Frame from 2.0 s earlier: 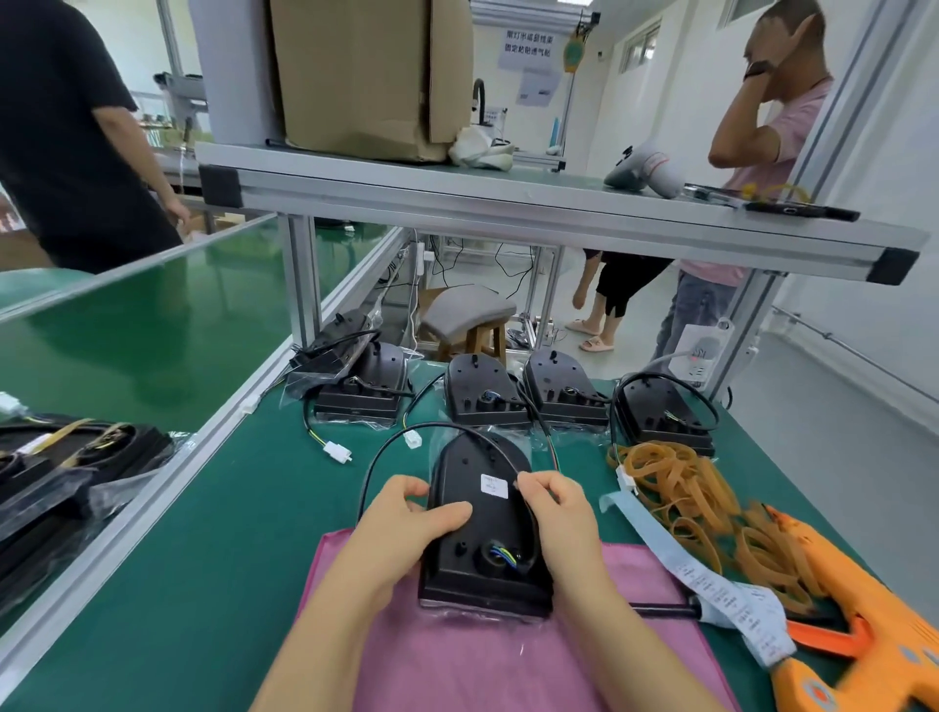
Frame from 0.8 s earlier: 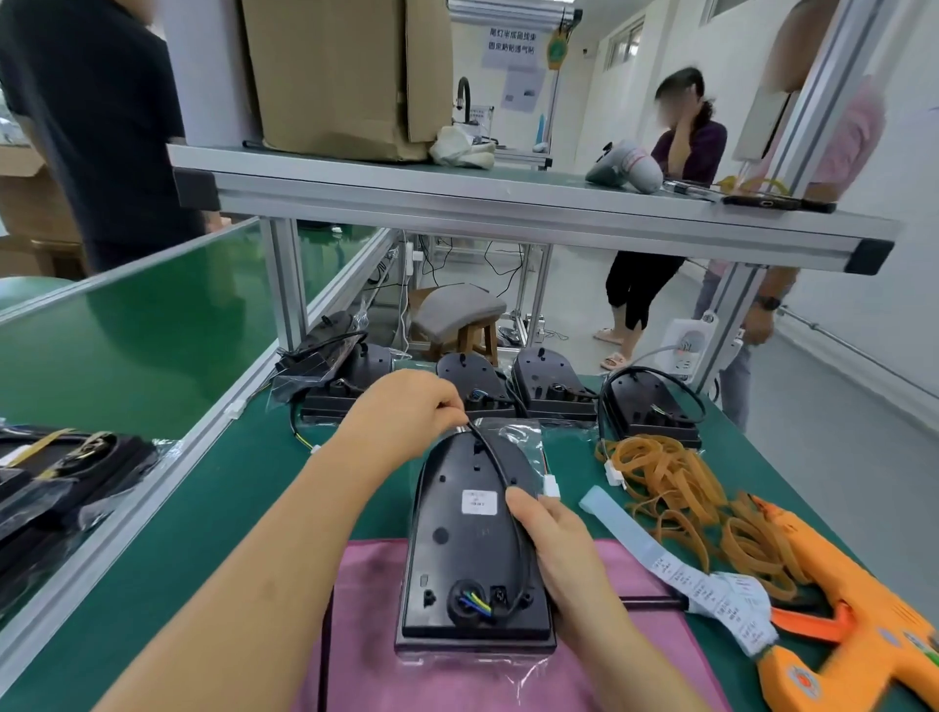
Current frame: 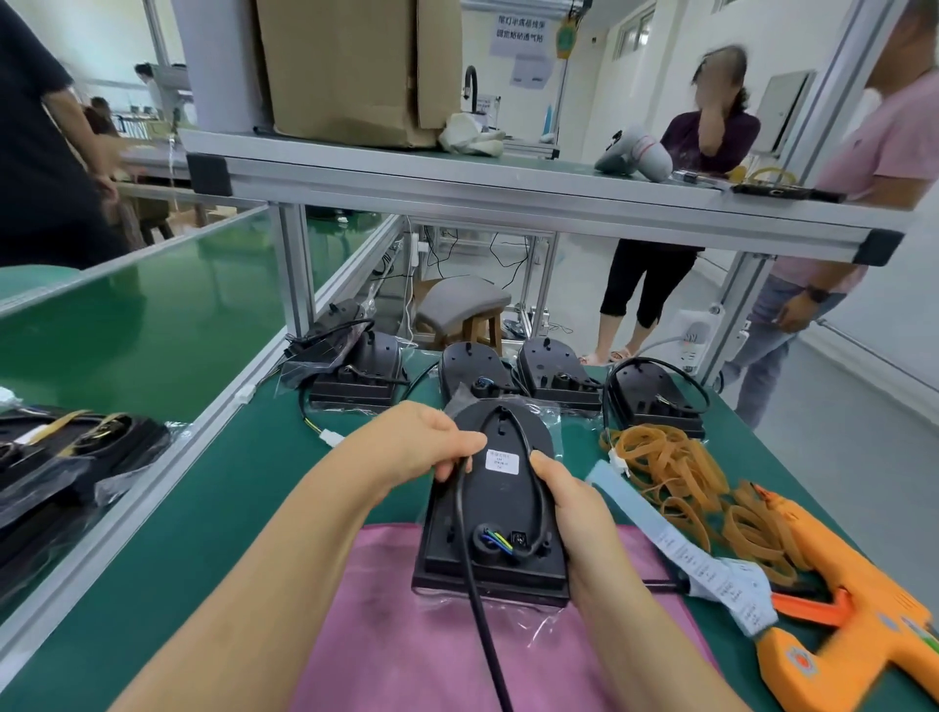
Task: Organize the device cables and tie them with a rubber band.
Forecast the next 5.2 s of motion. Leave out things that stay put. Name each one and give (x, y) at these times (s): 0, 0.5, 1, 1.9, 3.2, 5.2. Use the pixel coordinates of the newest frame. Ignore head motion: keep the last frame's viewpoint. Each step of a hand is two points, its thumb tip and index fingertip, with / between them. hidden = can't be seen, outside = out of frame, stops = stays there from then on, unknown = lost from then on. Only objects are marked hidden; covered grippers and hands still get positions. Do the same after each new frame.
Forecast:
black device with cable: (494, 504) (496, 503) (490, 486) (474, 466) (511, 496) (496, 534)
left hand: (485, 439)/(466, 467) (481, 491)/(486, 500) (472, 480)/(469, 462) (452, 456)/(461, 466) (485, 504)/(480, 473) (585, 321)/(584, 337)
right hand: (523, 454)/(501, 470) (528, 459)/(501, 473) (529, 552)/(497, 516) (499, 596)/(474, 584) (559, 467)/(551, 419) (524, 518)/(534, 515)

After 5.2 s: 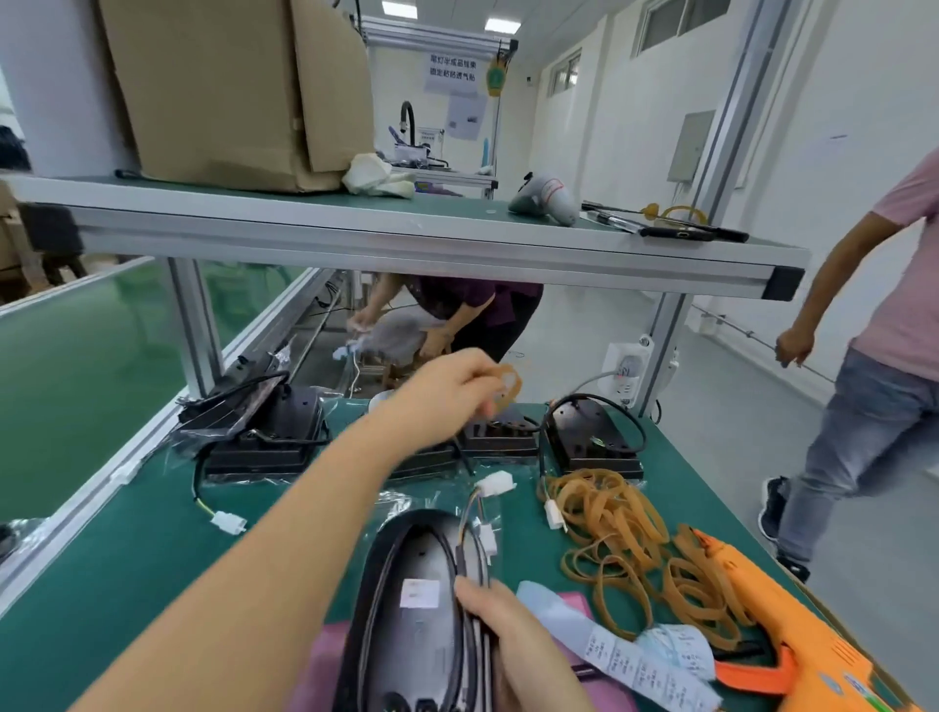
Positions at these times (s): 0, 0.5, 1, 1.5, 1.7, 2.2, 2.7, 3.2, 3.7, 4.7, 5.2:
black device with cable: (417, 624) (396, 646) (394, 671) (406, 697) (408, 687) (460, 641) (458, 634) (464, 623) (429, 634) (409, 664) (406, 661)
tan rubber band: (505, 388) (459, 454) (409, 528) (418, 533) (421, 535) (445, 507) (450, 524) (454, 566) (426, 574) (419, 600) (414, 611)
left hand: (498, 377)/(498, 394) (420, 522)/(436, 529) (424, 524)/(417, 527) (421, 487)/(421, 492) (436, 484)/(441, 493) (402, 489)/(401, 494) (388, 532)/(383, 536) (397, 599)/(385, 595) (436, 605)/(382, 531) (392, 624)/(392, 581) (386, 623)/(381, 580)
right hand: (445, 606)/(464, 591) (425, 616)/(424, 530) (426, 649)/(400, 611) (405, 636)/(408, 639) (410, 625)/(410, 629) (474, 581)/(448, 586) (478, 571)/(474, 568) (497, 566)/(478, 566) (448, 580)/(457, 566) (484, 608)/(484, 622) (481, 646)/(483, 651)

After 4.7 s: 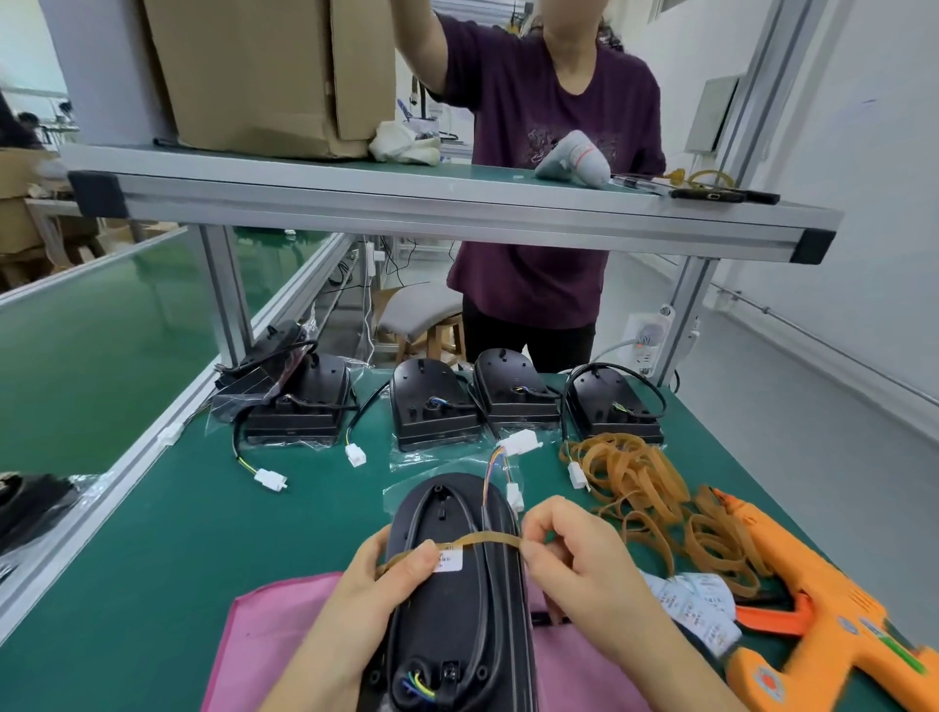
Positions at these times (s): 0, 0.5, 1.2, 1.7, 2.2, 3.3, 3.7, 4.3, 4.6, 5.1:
black device with cable: (452, 599) (449, 596) (443, 587) (474, 557) (466, 555) (458, 587) (457, 587) (455, 588) (443, 600) (430, 605)
tan rubber band: (461, 542) (457, 551) (453, 543) (497, 516) (487, 533) (454, 599) (453, 607) (452, 620) (465, 647) (462, 651)
tan rubber band: hidden hidden hidden hidden hidden hidden hidden (542, 394) (427, 438) (453, 480)
left hand: (437, 561)/(431, 528) (432, 560)/(420, 527) (414, 520)/(430, 509) (346, 546)/(393, 556) (408, 579)/(379, 560) (496, 406)/(490, 405) (601, 449)/(585, 452) (533, 379)/(532, 381) (421, 440)/(418, 441) (441, 487)/(447, 489)
right hand: (523, 548)/(525, 558) (523, 578)/(525, 583) (484, 559)/(465, 547) (508, 551)/(498, 536) (461, 609)/(462, 562) (476, 549)/(455, 553) unknown

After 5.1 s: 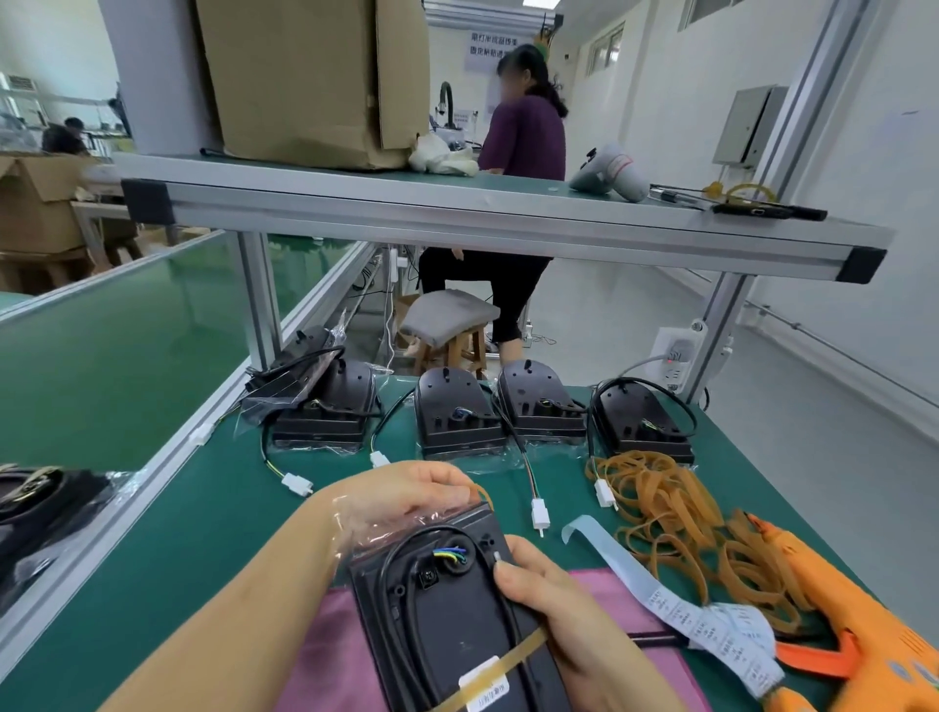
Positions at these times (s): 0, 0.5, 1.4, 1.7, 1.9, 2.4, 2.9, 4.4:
black device with cable: (458, 624) (483, 636) (512, 619) (515, 621) (522, 616) (502, 595) (489, 602) (487, 612)
tan rubber band: (490, 674) (488, 661) (508, 630) (511, 626) (518, 619) (501, 584) (491, 608) (487, 600)
tan rubber band: (481, 495) (509, 515) (513, 492) (521, 512) (525, 537) (501, 509) (487, 525) (484, 542)
left hand: (469, 501)/(475, 503) (508, 494)/(503, 500) (466, 474)/(460, 486) (464, 498)/(473, 506) (475, 537)/(472, 550) (441, 521)/(436, 525) (457, 548)/(466, 551) (461, 589)/(489, 586)
right hand: (479, 592)/(464, 564) (498, 580)/(474, 586) (530, 553)/(530, 570) (530, 549)/(526, 570) (542, 546)/(527, 561) (539, 523)/(530, 537) (563, 517)/(521, 534) (531, 570)/(543, 556)

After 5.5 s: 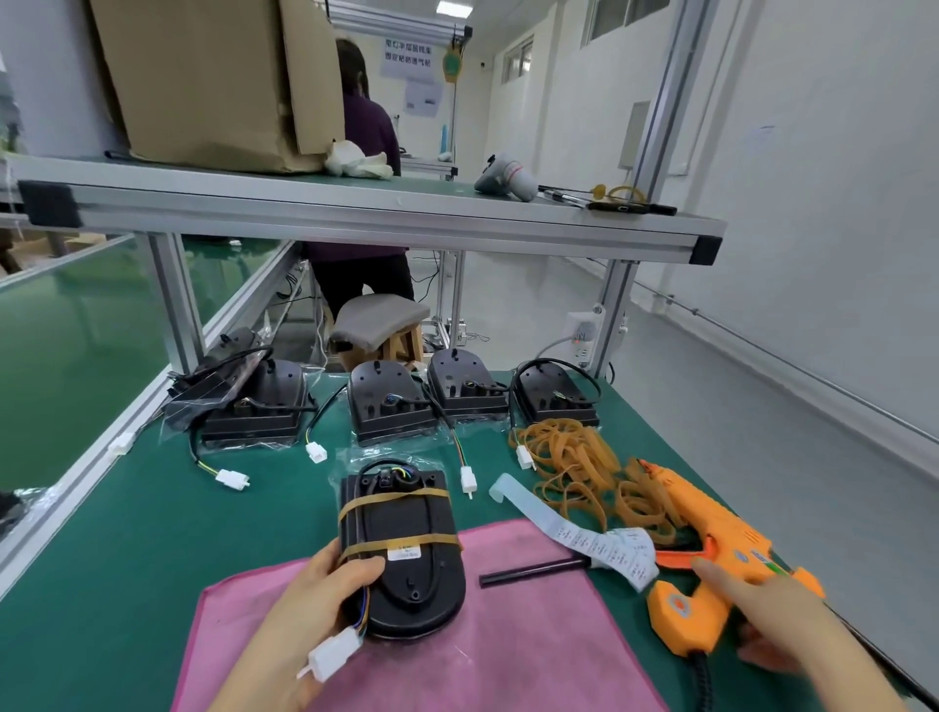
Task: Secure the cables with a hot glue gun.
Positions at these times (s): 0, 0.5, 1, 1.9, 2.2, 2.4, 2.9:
black device with cable: (402, 552) (401, 550) (402, 542) (391, 530) stops
tan rubber band: (402, 542) (401, 541) (401, 532) (391, 522) stops
tan rubber band: (393, 496) (393, 494) (395, 485) (386, 474) stops
orange hot glue gun: hidden hidden (703, 449) (563, 477) (555, 480) (559, 481) (555, 491)
left hand: (386, 568)/(397, 544) (384, 567)/(394, 542) (380, 560)/(391, 532) (370, 550)/(380, 507) (370, 552)/(379, 510) (373, 553)/(380, 514) (377, 551)/(379, 513)

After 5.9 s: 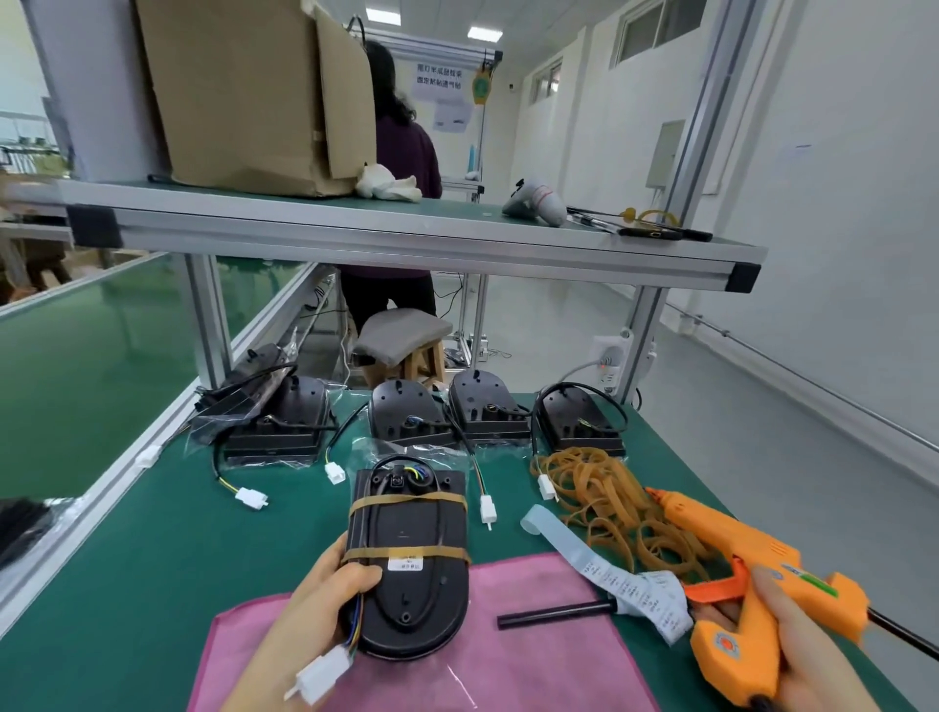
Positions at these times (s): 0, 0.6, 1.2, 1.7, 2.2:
black device with cable: (409, 559) (412, 558) (412, 555) (383, 608) (287, 478)
tan rubber band: (408, 552) (410, 552) (410, 548) (377, 611) (263, 468)
tan rubber band: (408, 498) (415, 496) (417, 495) (427, 562) (325, 481)
orange hot glue gun: (763, 577) (762, 595) (761, 608) (761, 608) hidden
left hand: (375, 584)/(392, 542) (378, 582)/(402, 534) (378, 577)/(402, 539) (313, 589)/(351, 519) (286, 531)/(320, 514)

